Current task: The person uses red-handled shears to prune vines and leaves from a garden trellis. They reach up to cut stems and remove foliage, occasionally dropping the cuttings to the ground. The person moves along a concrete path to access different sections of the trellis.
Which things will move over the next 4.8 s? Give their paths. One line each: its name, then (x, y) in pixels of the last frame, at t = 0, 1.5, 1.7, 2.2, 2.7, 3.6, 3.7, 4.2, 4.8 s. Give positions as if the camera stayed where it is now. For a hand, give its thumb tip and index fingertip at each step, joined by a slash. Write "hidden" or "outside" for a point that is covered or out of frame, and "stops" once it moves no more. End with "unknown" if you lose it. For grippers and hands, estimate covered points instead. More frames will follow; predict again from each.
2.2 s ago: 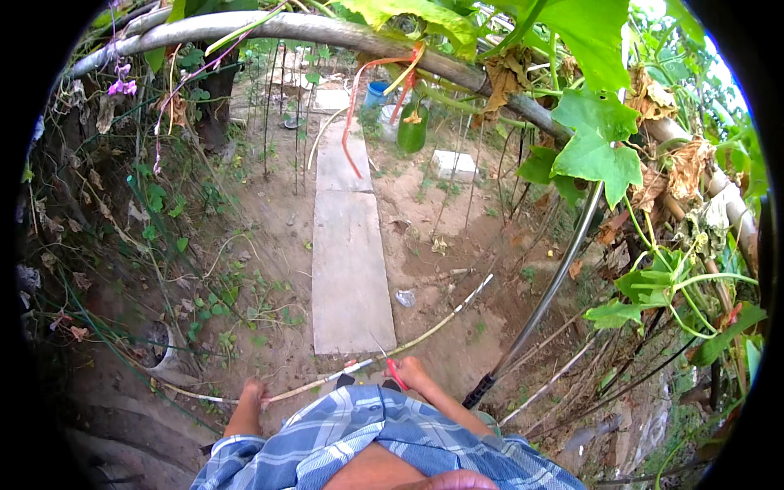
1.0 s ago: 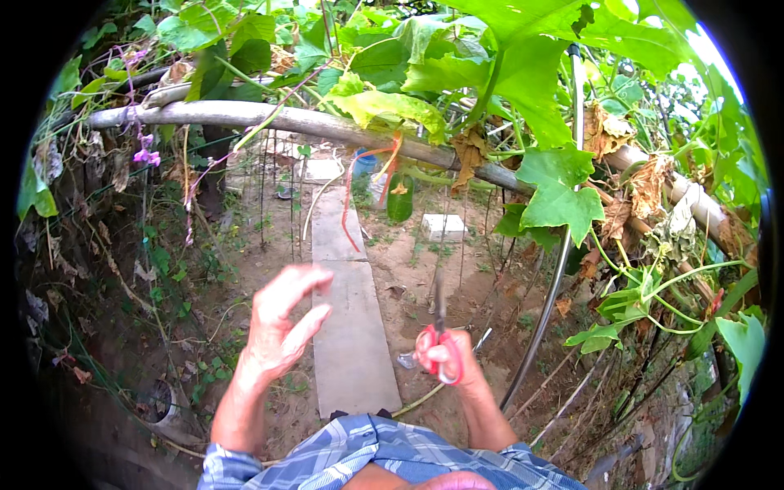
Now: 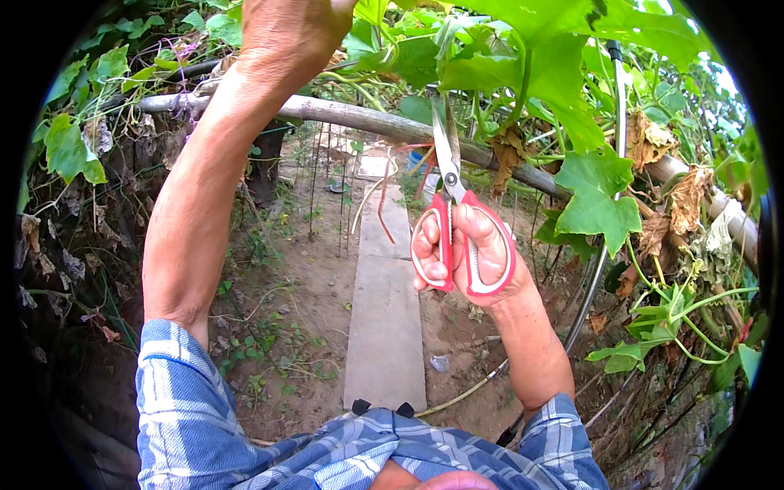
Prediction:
red-handled shears: (457, 206) (390, 378) (435, 409) (426, 429) (404, 436) (430, 390) (429, 384) (403, 332) (397, 308)
yellow-green leaf: (370, 11) (219, 342) (264, 445) outside outside hidden hidden hidden hidden
left hand: outside (204, 365)/(204, 366) (254, 454)/(252, 452) (286, 462)/(275, 457) (229, 281)/(219, 277) (201, 283)/(207, 300) (190, 288)/(196, 302) (179, 296)/(166, 307) (175, 312)/(164, 326)
right hand: (472, 205)/(435, 236) (380, 392)/(391, 391) (423, 413)/(432, 417) (416, 436)/(430, 434) (394, 439)/(406, 443) (419, 393)/(424, 399) (420, 386)/(426, 391) (394, 335)/(401, 341) (390, 308)/(395, 311)

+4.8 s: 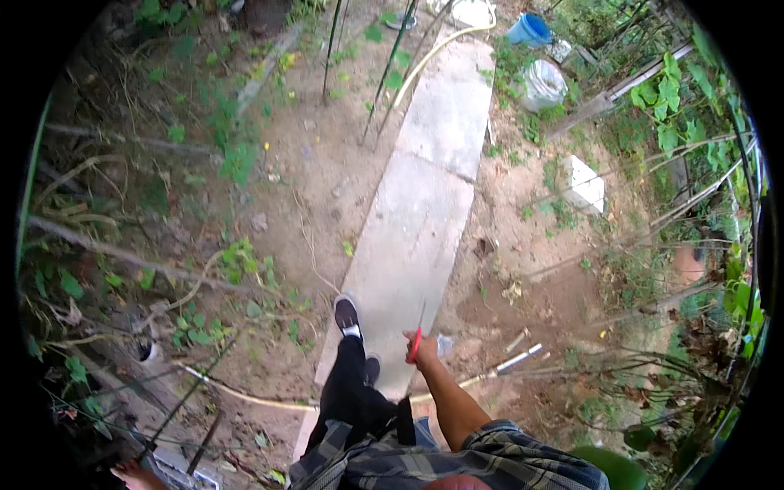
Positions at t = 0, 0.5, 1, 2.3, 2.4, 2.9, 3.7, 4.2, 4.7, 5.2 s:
red-handled shears: (416, 337) (461, 325) (468, 311) hidden hidden (523, 222) (535, 243) (532, 239) hidden hidden
left hand: (111, 461)/(109, 455) (207, 383)/(207, 386) (288, 315)/(286, 321) (320, 176)/(315, 183) (323, 182)/(319, 189) (362, 173)/(360, 184) (367, 157)/(365, 162) (368, 154)/(365, 160) (369, 152)/(365, 160) (364, 212)/(361, 222)
right hand: (405, 333)/(410, 341) (451, 316)/(455, 324) (462, 305)/(457, 310) (459, 288)/(461, 287) (464, 288)/(466, 287) (515, 214)/(517, 217) (525, 237)/(530, 241) (521, 232)/(527, 241) (523, 240)/(526, 250) (550, 191)/(556, 197)

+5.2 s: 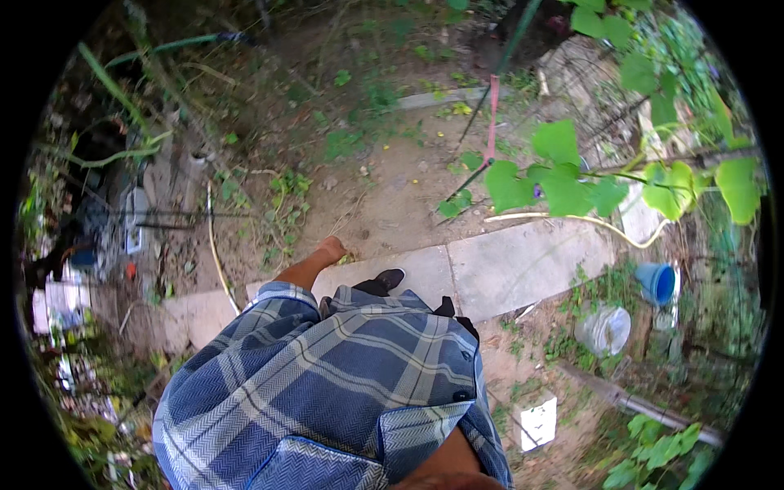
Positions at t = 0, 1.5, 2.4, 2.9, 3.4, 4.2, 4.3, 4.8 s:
red-handled shears: hidden hidden hidden (564, 406) (545, 425) (529, 416) (523, 418) (509, 407)
left hand: (347, 255)/(341, 257) (342, 279)/(337, 288) (388, 238)/(386, 232) (618, 357)/(665, 346) unknown
right hand: (469, 390)/(468, 398) (479, 330)/(482, 337) (479, 328)/(475, 334) (559, 391)/(551, 402) (540, 412)/(528, 425) (530, 411)/(518, 409) (516, 402)/(510, 416) (505, 393)/(499, 404)

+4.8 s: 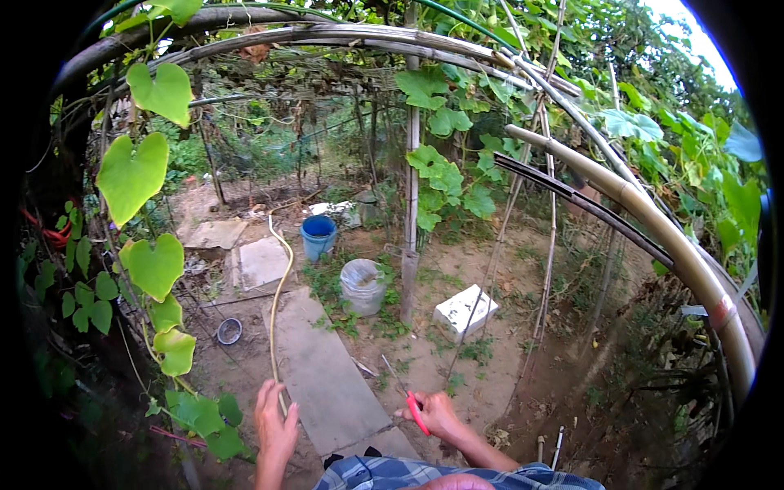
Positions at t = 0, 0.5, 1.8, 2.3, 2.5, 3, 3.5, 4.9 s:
red-handled shears: (412, 402) (426, 401) (423, 327) (403, 310) (408, 305) (404, 309) (376, 288) (400, 284)
left hand: (294, 409)/(282, 389) (323, 399)/(316, 385) (340, 299)/(338, 293) (342, 274)/(341, 270) (343, 277)/(343, 274) (341, 283)/(340, 281) (330, 272)/(330, 269) (347, 263)/(346, 261)
right hand: (397, 413)/(414, 410) (412, 405)/(429, 406) (410, 326)/(423, 333) (389, 307)/(402, 315) (394, 304)/(407, 313) (390, 306)/(404, 317) (363, 287)/(376, 296) (396, 281)/(396, 291)

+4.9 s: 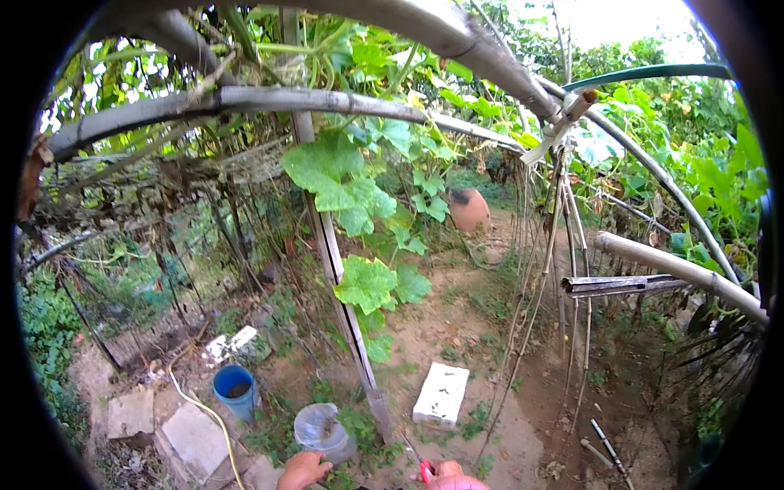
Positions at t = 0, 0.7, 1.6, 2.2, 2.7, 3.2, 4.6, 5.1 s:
red-handled shears: (424, 467) hidden (403, 466) (425, 482) (442, 489) outside outside (271, 407)
left hand: (329, 468)/(321, 461) (332, 465)/(328, 465) (339, 473)/(329, 463) (349, 486)/(339, 477) (354, 485)/(345, 475) (332, 371)/(319, 342) outside unknown
right hand: (420, 468)/(423, 474) (418, 462)/(421, 471) (406, 471)/(407, 473) (422, 487)/(432, 486) outside outside outside (260, 423)/(279, 414)

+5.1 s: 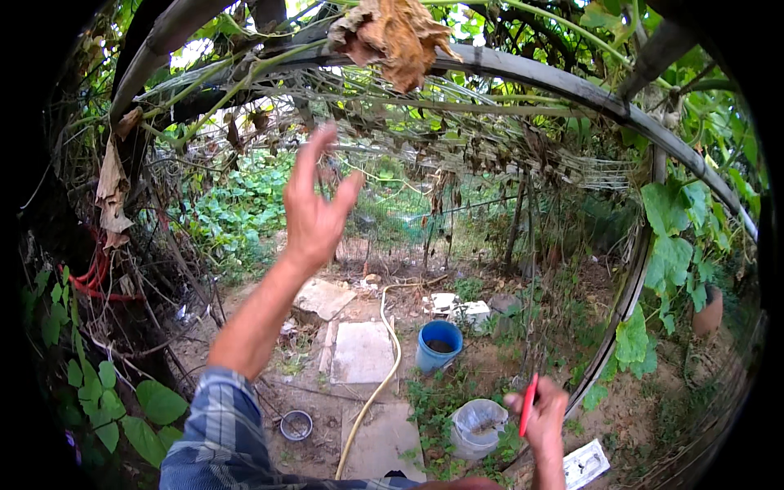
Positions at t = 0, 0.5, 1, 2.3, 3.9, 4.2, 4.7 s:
red-handled shears: (530, 392) (538, 110) outside (464, 289) (409, 455) (379, 450) (389, 411)
dried brown leaf: (392, 39) (409, 33) (413, 40) (394, 275) outside hidden hidden
left hand: (365, 178)/(331, 135) (392, 35)/(364, 30) (390, 50)/(376, 44) (351, 277)/(358, 252) outside outside (249, 291)/(234, 287)
right hand: (509, 399)/(531, 402) (498, 122)/(548, 128) outside (448, 315)/(481, 302) (407, 458)/(406, 449) (383, 460)/(388, 453) (381, 409)/(395, 403)

